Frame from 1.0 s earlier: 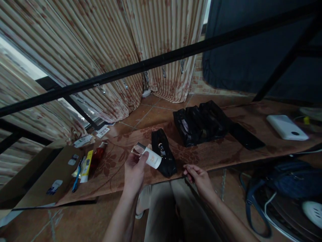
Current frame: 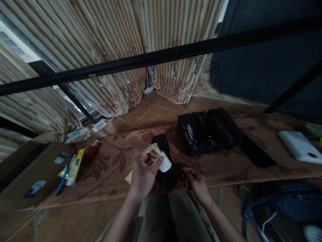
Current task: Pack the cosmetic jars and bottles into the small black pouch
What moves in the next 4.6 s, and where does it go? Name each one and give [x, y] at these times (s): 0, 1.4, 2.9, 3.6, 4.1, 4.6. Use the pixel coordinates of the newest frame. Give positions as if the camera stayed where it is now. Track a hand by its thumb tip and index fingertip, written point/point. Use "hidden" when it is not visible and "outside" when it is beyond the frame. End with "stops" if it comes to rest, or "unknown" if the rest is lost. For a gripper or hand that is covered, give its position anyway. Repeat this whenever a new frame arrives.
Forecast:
white bottle with gold cap: [159, 158] [156, 160] [164, 158] [165, 156] [166, 161] hidden
left hand: [163, 156]/[160, 154] [156, 154]/[155, 153] [162, 170]/[160, 166] [163, 167]/[161, 166] [165, 165]/[166, 163] [169, 165]/[166, 166]
right hand: [184, 169]/[182, 170] [182, 178]/[180, 175] stops

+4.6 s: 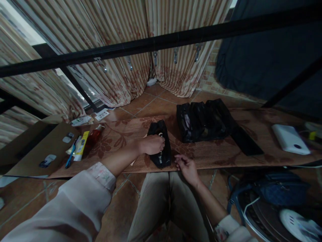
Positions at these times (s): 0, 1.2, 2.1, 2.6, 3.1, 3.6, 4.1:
beige cosmetic tube: [134, 161] hidden [133, 145] [124, 178] [115, 191] [113, 196] [123, 183]
left hand: [164, 146]/[162, 148] [163, 141]/[161, 144] [138, 153]/[137, 149] [127, 162]/[145, 157] [122, 167]/[138, 161] [122, 169]/[138, 162] [130, 173]/[131, 164]

